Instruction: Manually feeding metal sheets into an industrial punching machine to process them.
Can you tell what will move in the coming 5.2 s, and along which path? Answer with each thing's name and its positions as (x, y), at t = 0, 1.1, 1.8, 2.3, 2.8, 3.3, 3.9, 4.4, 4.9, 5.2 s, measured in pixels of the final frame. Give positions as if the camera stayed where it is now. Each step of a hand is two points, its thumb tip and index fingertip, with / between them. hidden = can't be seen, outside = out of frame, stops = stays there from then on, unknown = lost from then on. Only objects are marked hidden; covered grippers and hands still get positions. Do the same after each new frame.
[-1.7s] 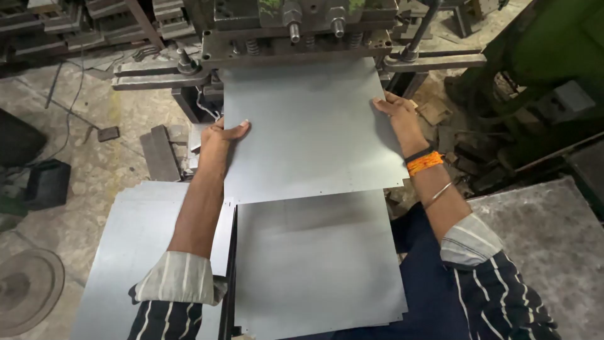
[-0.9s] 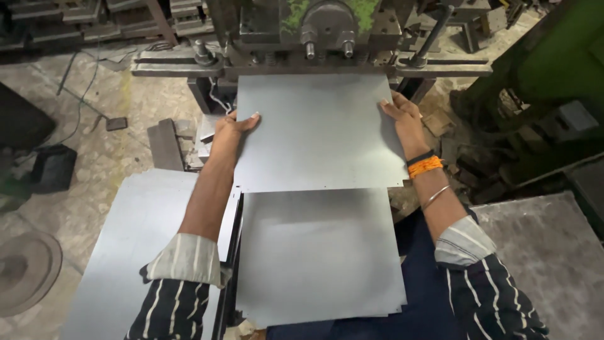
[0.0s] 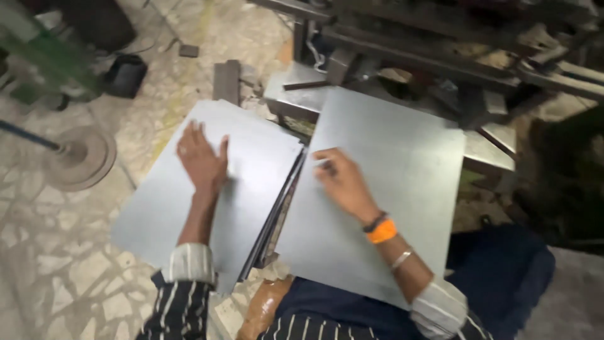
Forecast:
notched grey metal sheet: (212, 194) (187, 177) (429, 144) (458, 96) (470, 88) (451, 98) (360, 166) stops
notched grey metal sheet: hidden (242, 185) (242, 185) (242, 185) (242, 185) (242, 185) (242, 185) (233, 151) (433, 130) (446, 92)
left hand: (229, 139)/(202, 124) (140, 108)/(119, 139) (341, 138)/(341, 119) (370, 78)/(361, 68) (371, 74)/(363, 69) (362, 83)/(354, 61) (207, 143)/(170, 136) (169, 106)/(163, 113) (352, 118)/(340, 96) (367, 65)/(359, 60)
right hand: (316, 168)/(315, 157) (271, 190)/(263, 178) (485, 164)/(495, 146) (502, 97)/(509, 87) (500, 100)/(507, 89) (508, 110)/(519, 94) (362, 171)/(371, 143) (311, 185)/(307, 170) (482, 143)/(495, 135) (491, 83)/(490, 84)

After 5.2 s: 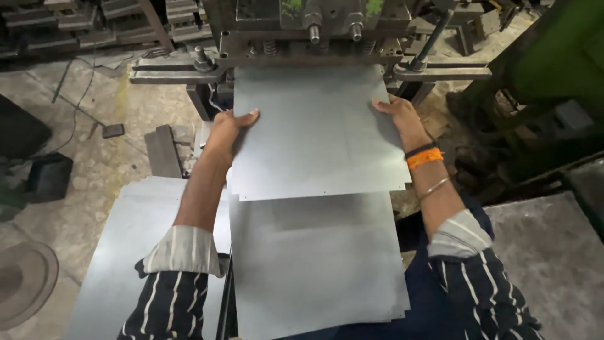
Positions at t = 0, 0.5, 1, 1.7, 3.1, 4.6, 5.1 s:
notched grey metal sheet: (316, 127) (313, 133) (312, 131) (287, 237) (287, 237) hidden hidden
notched grey metal sheet: (142, 253) (142, 253) (142, 253) (142, 253) (314, 124) (308, 211) (307, 254)
notched grey metal sheet: hidden hidden hidden hidden (135, 253) (135, 253) (130, 278)
left hand: (259, 115)/(253, 111) (257, 117)/(251, 117) (257, 113)/(251, 115) (184, 193)/(151, 179) (260, 119)/(254, 111) (250, 214)/(231, 193) (98, 225)/(54, 243)
right hand: (366, 103)/(367, 102) (373, 113)/(375, 109) (373, 107)/(375, 104) (302, 193)/(301, 166) (368, 103)/(373, 96) (361, 198)/(370, 179) (194, 227)/(188, 214)

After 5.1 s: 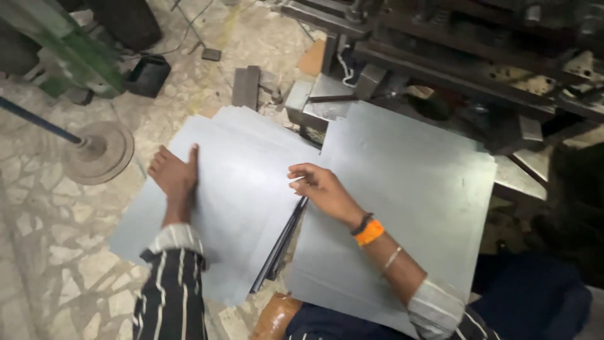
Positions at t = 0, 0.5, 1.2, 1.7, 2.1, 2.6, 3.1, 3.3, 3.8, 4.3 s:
notched grey metal sheet: (212, 203) (257, 166) (473, 159) (470, 123) (468, 123) (461, 124) (465, 132) (452, 177) (420, 266) (420, 266)
notched grey metal sheet: hidden (259, 194) (259, 194) (259, 194) (259, 194) (259, 194) (259, 194) (259, 194) (259, 194) (217, 191)
left hand: (199, 146)/(162, 148) (194, 96)/(187, 104) (393, 129)/(383, 111) (395, 105)/(385, 95) (394, 102)/(384, 93) (392, 100)/(384, 95) (402, 107)/(392, 92) (375, 176)/(357, 136) (283, 144)/(265, 124) (163, 136)/(154, 151)
right hand: (293, 185)/(289, 170) (315, 185)/(317, 169) (520, 154)/(524, 142) (519, 112)/(518, 109) (521, 112)/(525, 112) (525, 118)/(531, 127) (527, 118)/(532, 116) (502, 184)/(519, 167) (395, 194)/(396, 177) (315, 207)/(310, 187)

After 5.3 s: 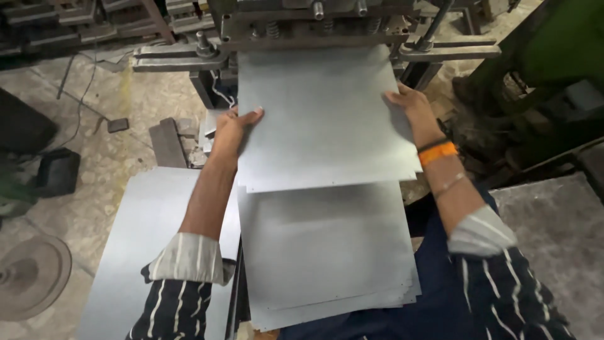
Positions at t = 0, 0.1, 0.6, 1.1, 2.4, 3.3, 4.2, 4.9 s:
notched grey metal sheet: (321, 115) (322, 113) (318, 110) (316, 112) (317, 221) (318, 282) stops
notched grey metal sheet: (151, 247) (151, 247) (151, 247) (151, 247) (151, 247) (120, 283) (316, 162) (313, 129)
left hand: (266, 112)/(258, 109) (267, 109)/(258, 103) (261, 105)/(254, 102) (258, 105)/(252, 104) (257, 234)/(240, 212) (46, 265)/(35, 299) (258, 157)/(248, 138) (256, 120)/(245, 109)
right hand: (384, 95)/(386, 85) (379, 86)/(381, 80) (383, 84)/(384, 78) (378, 88)/(380, 84) (381, 203)/(383, 183) (226, 254)/(212, 241) (387, 148)/(387, 129) (374, 111)/(376, 98)

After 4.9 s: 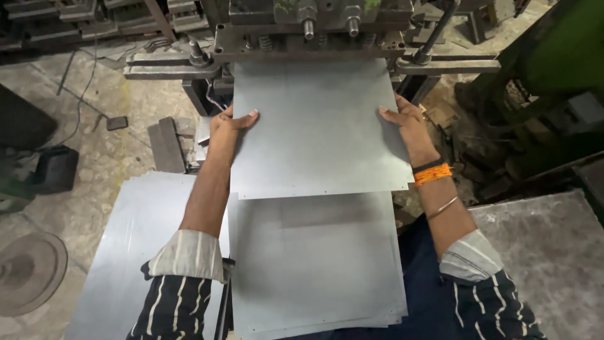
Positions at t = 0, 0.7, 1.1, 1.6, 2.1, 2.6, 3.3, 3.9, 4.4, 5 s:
notched grey metal sheet: (316, 125) (293, 163) (305, 274) (305, 274) (305, 274) (305, 274) (305, 274) (305, 274) hidden hidden
notched grey metal sheet: (142, 253) (142, 253) (142, 253) (113, 276) (177, 213) (308, 159) (312, 123) (315, 129) (308, 209) (323, 220)
stack of punched metal sheets: (316, 264) (316, 264) (316, 264) (316, 264) (316, 264) (316, 264) (316, 264) (316, 264) (316, 264) (322, 223)
left hand: (259, 116)/(249, 104) (255, 162)/(239, 141) (210, 211)/(187, 195) (60, 252)/(48, 279) (134, 194)/(140, 205) (253, 161)/(247, 147) (255, 112)/(247, 100) (258, 112)/(249, 102) (250, 219)/(236, 198) (267, 200)/(254, 192)
right hand: (377, 110)/(380, 97) (369, 156)/(384, 131) (332, 199)/(339, 169) (184, 249)/(175, 233) (282, 191)/(293, 167) (386, 143)/(388, 128) (382, 97)/(385, 95) (379, 97)/(382, 96) (372, 196)/(378, 180) (372, 199)/(388, 184)

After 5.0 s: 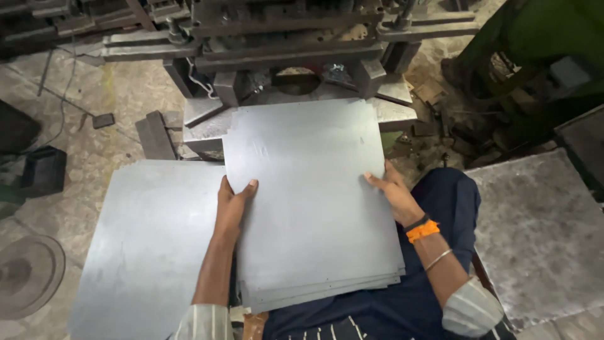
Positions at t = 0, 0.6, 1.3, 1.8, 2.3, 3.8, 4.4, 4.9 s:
notched grey metal sheet: (311, 194) (422, 201) (545, 248) (578, 234) stops
notched grey metal sheet: (151, 246) (151, 246) (151, 246) (151, 246) (151, 246) (151, 218) (314, 114) (313, 104)
stack of punched metal sheets: (311, 198) (442, 205) (547, 250) (577, 236) stops
left hand: (255, 180)/(241, 173) (345, 172)/(326, 158) (454, 244)/(423, 224) (446, 197)/(441, 186) (424, 198)/(423, 191) (93, 216)/(96, 221) (254, 119)/(244, 113) (251, 106)/(242, 98)
right hand: (360, 171)/(377, 155) (481, 166)/(478, 158) (550, 228)/(566, 212) (474, 218)/(513, 204) (481, 213)/(508, 203) (253, 204)/(253, 184) (379, 90)/(380, 75) (374, 79)/(374, 68)

